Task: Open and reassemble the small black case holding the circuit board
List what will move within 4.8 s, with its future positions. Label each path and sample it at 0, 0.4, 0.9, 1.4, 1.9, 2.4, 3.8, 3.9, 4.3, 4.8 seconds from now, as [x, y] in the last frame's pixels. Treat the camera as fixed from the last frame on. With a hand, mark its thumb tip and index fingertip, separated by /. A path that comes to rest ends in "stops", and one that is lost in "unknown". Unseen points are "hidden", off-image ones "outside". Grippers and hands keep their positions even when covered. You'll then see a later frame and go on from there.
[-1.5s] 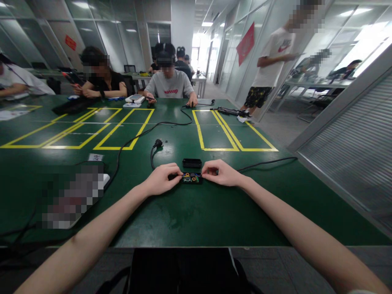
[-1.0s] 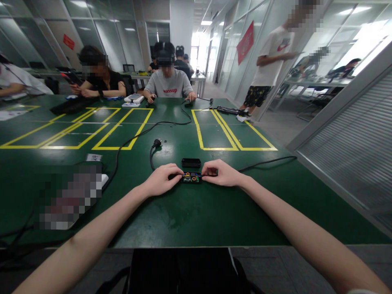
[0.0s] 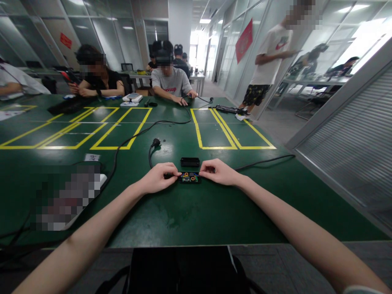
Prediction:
black plastic case lid: [190, 162] [190, 162] [190, 162] [188, 165] [190, 166] [189, 169] [189, 176] [188, 176] [192, 176] [190, 173]
left hand: [179, 176]/[178, 181] [178, 177]/[178, 182] [180, 177]/[178, 180] [177, 168]/[182, 163] [180, 169]/[180, 169] [180, 170]/[183, 165] [184, 186]/[188, 174] [184, 185]/[188, 174] [186, 182]/[189, 173] [188, 179]/[187, 172]
right hand: [198, 174]/[203, 177] [196, 177]/[204, 177] [198, 176]/[196, 161] [197, 176]/[194, 168] [196, 171]/[190, 162] [196, 170]/[192, 167] [195, 183]/[193, 179] [196, 183]/[193, 180] [197, 185]/[189, 176] [192, 179]/[189, 172]

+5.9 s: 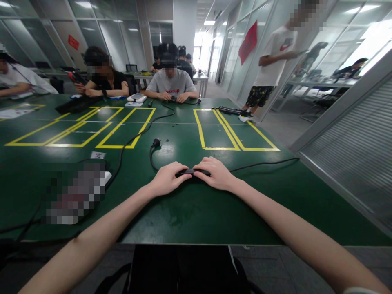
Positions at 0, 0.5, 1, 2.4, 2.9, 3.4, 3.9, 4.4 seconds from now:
black plastic case lid: [190, 171] [195, 172] [192, 172] [249, 143] [253, 144] [256, 144] [259, 144] hidden
black plastic case base: [190, 176] [195, 178] [192, 177] [247, 147] [252, 147] [252, 147] [251, 147] hidden
left hand: [191, 175]/[189, 172] [186, 178]/[196, 167] [191, 178]/[191, 168] [190, 177]/[195, 171] [190, 178]/[194, 174] [189, 179]/[194, 175] stops
right hand: [193, 174]/[190, 172] [195, 164]/[198, 165] [194, 178]/[192, 174] [245, 146]/[251, 146] [250, 148]/[256, 145] unknown

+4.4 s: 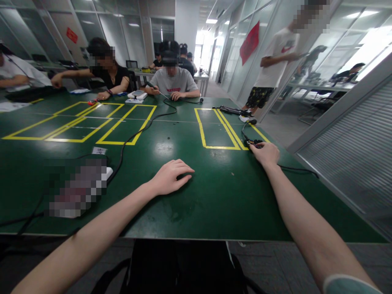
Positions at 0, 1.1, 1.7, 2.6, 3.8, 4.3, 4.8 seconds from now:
small circuit board with black power cord: hidden [253, 143] [252, 144] hidden [190, 181] [189, 180] [190, 177]
black plastic case lid: hidden [256, 141] [256, 142] hidden [192, 173] [191, 172] [190, 170]
black plastic case base: hidden [249, 144] [248, 144] hidden [194, 189] stops
left hand: [191, 176]/[195, 175] [190, 177]/[195, 176] [191, 177]/[195, 177] [191, 178]/[194, 179] [192, 188]/[187, 181] [193, 186]/[186, 180] [193, 194]/[193, 170]

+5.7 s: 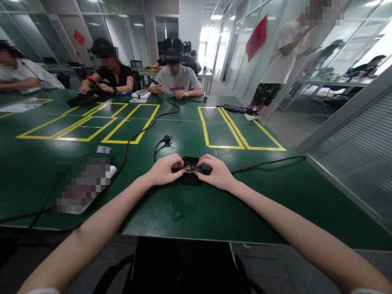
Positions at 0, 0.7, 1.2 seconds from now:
left hand: [184, 170]/[183, 169] [182, 162]/[183, 165] [181, 173]/[181, 176]
right hand: [196, 173]/[197, 169] [203, 165]/[205, 168] [201, 177]/[203, 180]

